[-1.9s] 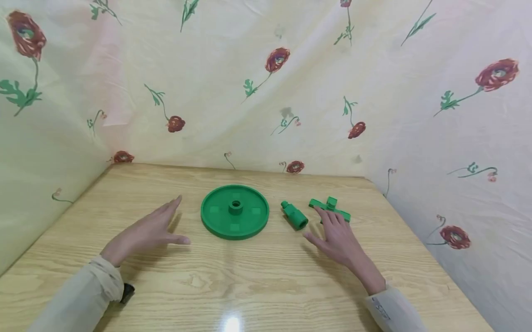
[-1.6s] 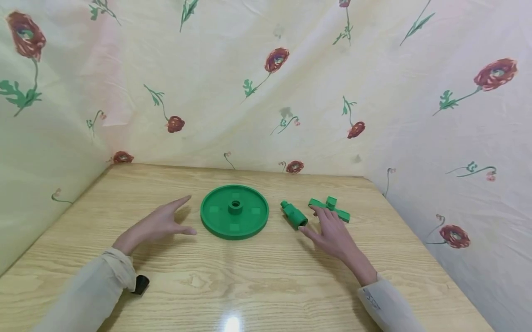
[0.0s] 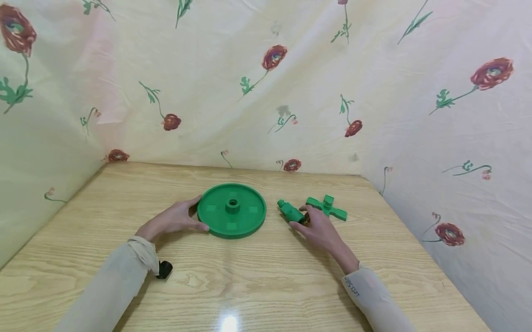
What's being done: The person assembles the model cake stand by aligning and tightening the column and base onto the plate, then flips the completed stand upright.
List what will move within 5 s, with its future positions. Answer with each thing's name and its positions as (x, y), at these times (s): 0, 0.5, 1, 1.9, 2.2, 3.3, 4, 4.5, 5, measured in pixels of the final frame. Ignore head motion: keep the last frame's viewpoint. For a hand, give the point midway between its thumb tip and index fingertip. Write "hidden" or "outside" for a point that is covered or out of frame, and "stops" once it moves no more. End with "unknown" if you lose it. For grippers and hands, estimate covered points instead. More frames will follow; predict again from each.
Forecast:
green cylindrical column: (291, 212) (290, 212) (290, 208) (259, 192) (249, 191) (237, 192) stops
right hand: (303, 217) (304, 217) (304, 208) (272, 189) (260, 186) (243, 184) stops

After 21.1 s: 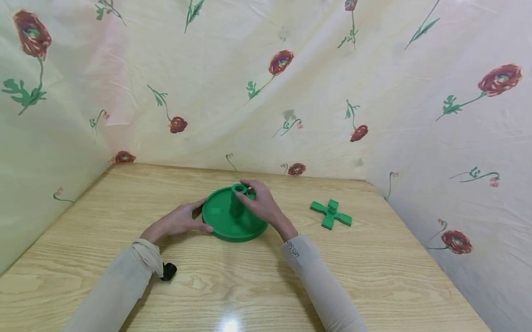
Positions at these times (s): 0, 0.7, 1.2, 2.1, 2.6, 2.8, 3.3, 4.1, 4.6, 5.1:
right hand: (247, 188) (247, 189) (247, 188) (247, 188) (246, 189) (246, 189) (264, 186) (306, 192) (337, 198) (354, 208)

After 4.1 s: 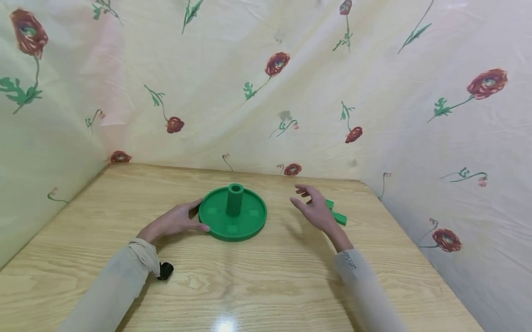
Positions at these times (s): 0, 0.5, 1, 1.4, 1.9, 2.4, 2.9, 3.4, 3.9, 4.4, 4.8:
green cross-shaped base: (330, 212) (330, 212) (330, 212) (330, 212) (327, 212) (326, 212) (322, 210) (308, 201) (291, 194) (281, 190) (272, 182)
right hand: (302, 192) (332, 197) (349, 207) (348, 215) (349, 218) (349, 219) (345, 215) (331, 206) (315, 200) (304, 196) (295, 190)

